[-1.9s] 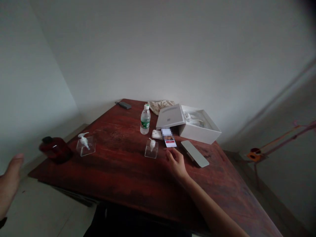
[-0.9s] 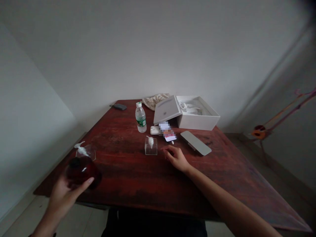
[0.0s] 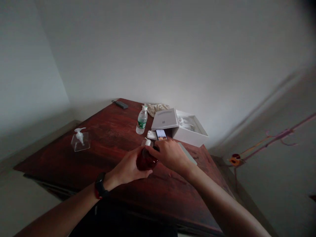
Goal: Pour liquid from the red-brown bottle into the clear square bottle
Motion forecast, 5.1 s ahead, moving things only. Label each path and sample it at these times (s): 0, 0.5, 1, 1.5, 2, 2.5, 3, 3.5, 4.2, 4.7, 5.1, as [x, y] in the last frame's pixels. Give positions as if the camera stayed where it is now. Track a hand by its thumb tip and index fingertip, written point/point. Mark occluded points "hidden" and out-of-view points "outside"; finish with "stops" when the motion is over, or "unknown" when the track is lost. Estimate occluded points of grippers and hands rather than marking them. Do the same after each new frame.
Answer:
red-brown bottle: [146, 161] [148, 165] [148, 165] [148, 164] [147, 164] [146, 165] stops
small black bottle cap: hidden [157, 156] [156, 158] [154, 156] [152, 157] [152, 159] [151, 158] [162, 155] [162, 162] stops
left hand: [151, 173]/[152, 153] [154, 179]/[156, 159] [153, 179]/[155, 157] [152, 179]/[155, 157] [150, 181]/[155, 158] [149, 181]/[154, 157] [149, 180]/[153, 157] [146, 181]/[150, 158] [147, 182]/[147, 154] [94, 154]/[91, 147] [85, 142]/[68, 133]
right hand: [147, 148]/[156, 154] [151, 157]/[154, 157] [153, 161]/[154, 158] [156, 159]/[150, 157] [152, 164]/[147, 152] [157, 160]/[147, 161] [153, 161]/[145, 159] [167, 158]/[160, 156] [171, 206]/[161, 198] [177, 203]/[163, 178] [160, 147]/[158, 153]

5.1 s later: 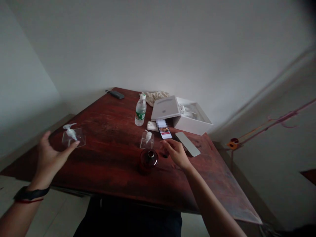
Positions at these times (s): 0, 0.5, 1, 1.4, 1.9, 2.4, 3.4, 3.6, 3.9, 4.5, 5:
clear square pump bottle: [74, 137] [95, 131] [129, 127] stops
left hand: [78, 140]/[56, 132] [102, 134]/[94, 124] [134, 133]/[130, 122] [133, 126]/[127, 116] [151, 148]/[150, 129] [148, 144]/[149, 131] stops
right hand: [163, 140]/[161, 146] [159, 140]/[156, 141] [148, 139]/[150, 136] [143, 137]/[148, 137] [146, 135]/[151, 140] [148, 133]/[153, 142] [147, 135]/[151, 127] stops

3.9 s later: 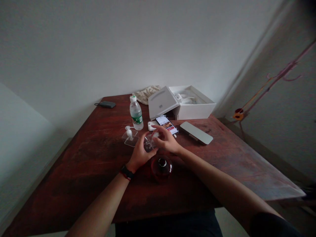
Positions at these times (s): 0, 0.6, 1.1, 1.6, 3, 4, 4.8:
white pump head with tube: [156, 136] [154, 135] [155, 135] [154, 134] [163, 125] stops
right hand: [152, 139]/[151, 128] [152, 139]/[152, 126] [151, 140]/[152, 128] [152, 140]/[151, 128] [162, 125]/[161, 119] [160, 127]/[162, 114] [159, 128]/[158, 120]

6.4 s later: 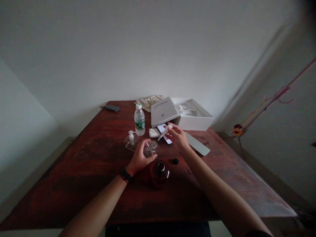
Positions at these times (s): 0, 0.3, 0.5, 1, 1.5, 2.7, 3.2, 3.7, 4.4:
red-brown bottle: [159, 174] [159, 174] [159, 174] [159, 174] [159, 174] [159, 174] [161, 175] [161, 175] [171, 157]
white pump head with tube: [167, 130] [164, 132] [164, 133] [170, 129] [191, 157] [188, 156] stops
right hand: [168, 128]/[168, 125] [165, 131]/[164, 128] [164, 132]/[164, 128] [171, 128]/[170, 125] [184, 156]/[183, 151] [174, 222]/[167, 165] [165, 210]/[157, 161] [158, 199]/[155, 162] [165, 170]/[168, 149]

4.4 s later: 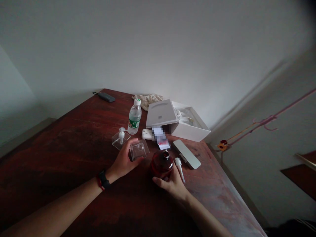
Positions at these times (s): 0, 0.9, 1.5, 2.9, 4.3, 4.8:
red-brown bottle: [162, 165] [167, 159] stops
clear square bottle: [139, 150] [143, 155] [142, 156] [140, 158] stops
left hand: [144, 157]/[138, 141] [145, 166]/[140, 141] [143, 165]/[141, 141] [143, 167]/[143, 145] stops
right hand: [154, 180]/[159, 156] [162, 172]/[167, 148] [160, 171]/[165, 149] [163, 169]/[165, 150] [167, 168]/[165, 149] [169, 167]/[165, 149]

